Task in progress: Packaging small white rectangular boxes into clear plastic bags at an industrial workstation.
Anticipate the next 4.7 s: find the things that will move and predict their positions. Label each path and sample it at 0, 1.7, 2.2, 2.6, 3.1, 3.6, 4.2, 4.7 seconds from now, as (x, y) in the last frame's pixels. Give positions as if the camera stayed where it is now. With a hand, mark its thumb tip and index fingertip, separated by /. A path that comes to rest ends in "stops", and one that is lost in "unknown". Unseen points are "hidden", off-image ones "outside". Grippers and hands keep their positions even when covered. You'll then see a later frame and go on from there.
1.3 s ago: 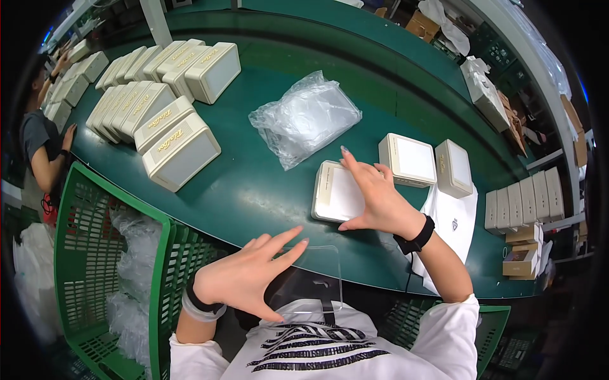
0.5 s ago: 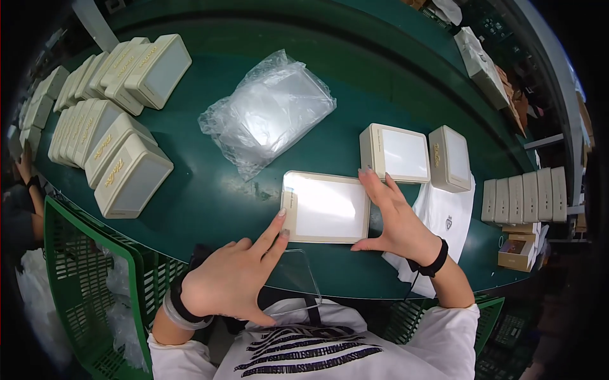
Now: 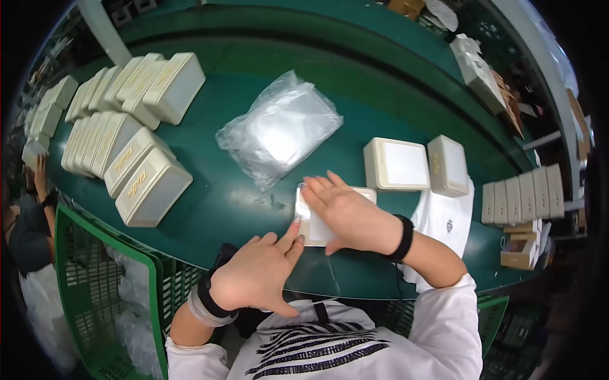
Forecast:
cream box with white face: (335, 217) (492, 244) (494, 250) stops
cream box with white face: (397, 164) (397, 164) (397, 164) (397, 164) (396, 166) (388, 224) (364, 250) (360, 247)
clear plastic cover: (335, 215) (496, 244) (499, 250) stops
clear plastic cover: (303, 275) (358, 273) (342, 235) (384, 230) (460, 237) (476, 269) (364, 247) (360, 246)
left hand: (291, 313)/(299, 242) (354, 315)/(357, 241) (354, 258)/(299, 211) (381, 293)/(356, 235) (370, 191)/(373, 121) (349, 259)/(342, 171) (333, 281)/(330, 198) (327, 274)/(335, 211)
right hand: (331, 248)/(303, 188) (480, 243)/(496, 253) (359, 300)/(392, 239) (364, 267)/(422, 207) (437, 276)/(517, 237) (448, 343)/(505, 244) (380, 279)/(385, 219) (378, 284)/(383, 222)

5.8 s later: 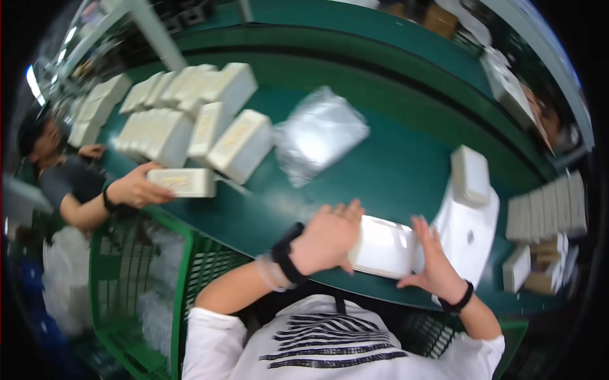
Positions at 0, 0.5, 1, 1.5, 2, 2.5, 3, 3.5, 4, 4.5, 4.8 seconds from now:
right hand: (402, 288)/(423, 218) (395, 293)/(422, 225) (396, 284)/(419, 226) (366, 276)/(373, 225) (359, 271)/(363, 225) (372, 268)/(381, 209) (359, 274)/(370, 208) (399, 287)/(427, 220) (398, 287)/(424, 226) (396, 289)/(423, 229) (396, 292)/(423, 232)

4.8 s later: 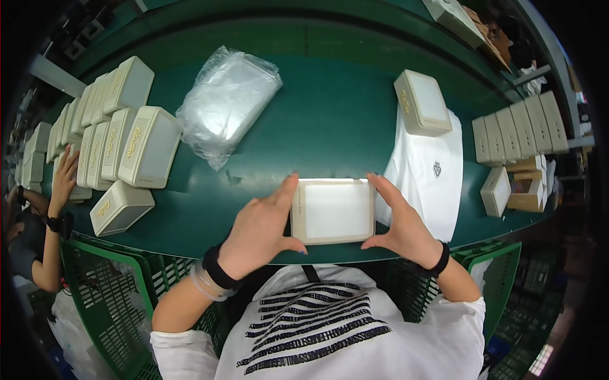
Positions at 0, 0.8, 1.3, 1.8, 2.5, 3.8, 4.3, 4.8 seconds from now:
cream box with white face: (333, 211) (335, 211) (332, 211) (354, 238) (346, 244) (501, 185) (514, 203) (514, 203)
cream box with gold lettering: (150, 147) (150, 147) (150, 147) (150, 147) (150, 147) (150, 147) (150, 147) (139, 136)
clear plastic cover: (501, 191) (501, 191) (501, 191) (501, 191) (489, 182) hidden hidden hidden
clear plastic cover: (333, 210) (336, 211) (332, 211) (359, 239) (350, 247) (504, 183) (519, 203) (519, 203)
left hand: (301, 253)/(290, 176) (292, 235)/(304, 166) (294, 246)/(298, 168) (307, 257)/(287, 170) (300, 237)/(306, 205) (354, 236)/(359, 231) (216, 159)/(186, 139) (156, 156)/(123, 143)
right hand: (364, 250)/(376, 177) (361, 237)/(359, 167) (360, 238)/(356, 170) (350, 259)/(365, 189) (483, 180)/(499, 186) (494, 195)/(511, 183) (445, 174)/(454, 127) (323, 198)/(297, 141)

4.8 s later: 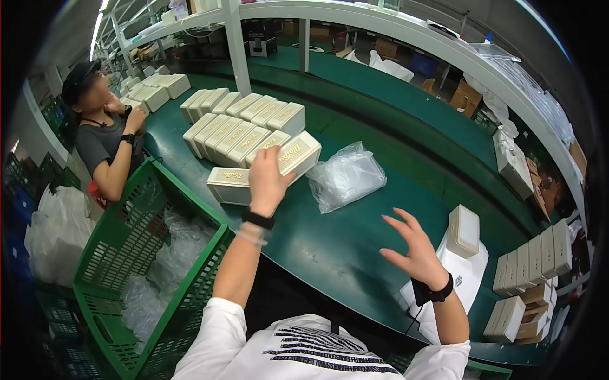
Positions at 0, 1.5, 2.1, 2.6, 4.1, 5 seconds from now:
cream box with gold lettering: (296, 158) (414, 230) (421, 227) stops
cream box with gold lettering: (231, 185) (358, 249) (369, 251) stops
clear plastic cover: hidden hidden hidden hidden (443, 255) (356, 279)
clear plastic cover: hidden hidden hidden hidden (443, 255) (356, 279)
clear plastic bag: (346, 177) (346, 177) (351, 175) (364, 161) (451, 253) (360, 274)
left hand: (294, 177)/(281, 152) (357, 237)/(356, 232) (338, 182)/(328, 178) (387, 159)/(386, 156) unknown
right hand: (385, 255)/(388, 214) (435, 227)/(424, 228) (430, 224)/(443, 209) (357, 171)/(367, 152) (451, 258)/(456, 243) (371, 285)/(376, 256)

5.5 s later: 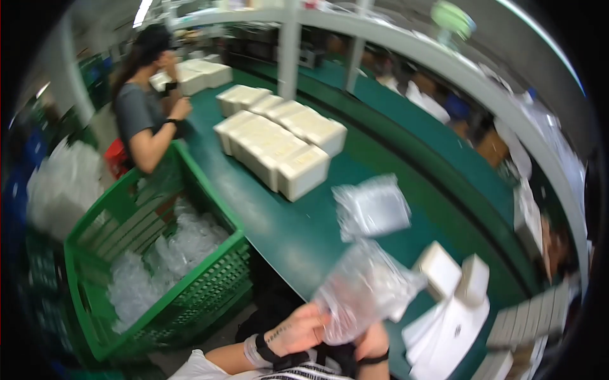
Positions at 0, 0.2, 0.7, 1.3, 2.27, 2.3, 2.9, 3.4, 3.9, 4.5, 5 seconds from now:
clear plastic cover: (357, 293) (361, 298) (362, 319) (410, 331) (411, 341) (414, 340) (433, 338) (389, 287) stops
clear plastic cover: (357, 293) (353, 298) (346, 312) (397, 328) (335, 315) (334, 317) (292, 319) (319, 330) (322, 318) (329, 315) (328, 311)
clear plastic bag: (365, 290) (351, 297) (320, 325) (255, 295) hidden hidden hidden hidden hidden hidden hidden
left hand: (330, 321)/(348, 308) (318, 321)/(334, 305) (310, 332)/(326, 316) (234, 289)/(234, 282) (331, 364)/(352, 285) (322, 359)/(349, 284) (263, 353)/(312, 300) (288, 340)/(344, 304) (294, 331)/(346, 294) (300, 332)/(345, 299) (301, 328)/(345, 298)
right hand: (353, 336)/(347, 280) (330, 356)/(329, 284) (312, 370)/(339, 285) (438, 346)/(434, 282) (431, 345)/(420, 284) (438, 343)/(421, 283) (457, 355)/(441, 290) (360, 306)/(379, 251) (373, 317)/(403, 259) (382, 332)/(415, 276) (363, 313)/(365, 261)

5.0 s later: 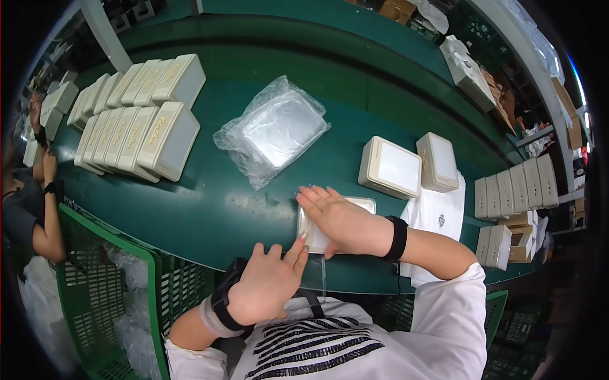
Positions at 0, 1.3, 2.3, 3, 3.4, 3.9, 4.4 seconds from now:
cream box with gold lettering: (336, 224) (336, 223) (495, 233) (521, 251) stops
clear plastic cover: (336, 223) (339, 219) (499, 233) (525, 252) stops
clear plastic cover: (290, 274) (306, 295) (258, 292) (397, 238) (421, 261) (452, 289) (442, 236)
left hand: (276, 305)/(299, 249) (290, 332)/(304, 262) (244, 342)/(260, 248) (336, 218)/(416, 245) (357, 234)/(439, 258) (408, 272)/(452, 303) (330, 238)/(344, 244)
right hand: (328, 251)/(297, 195) (362, 259)/(367, 191) (477, 265)/(511, 229) (464, 282)/(457, 206) (472, 291)/(394, 211) (484, 301)/(417, 227) (426, 271)/(476, 214)

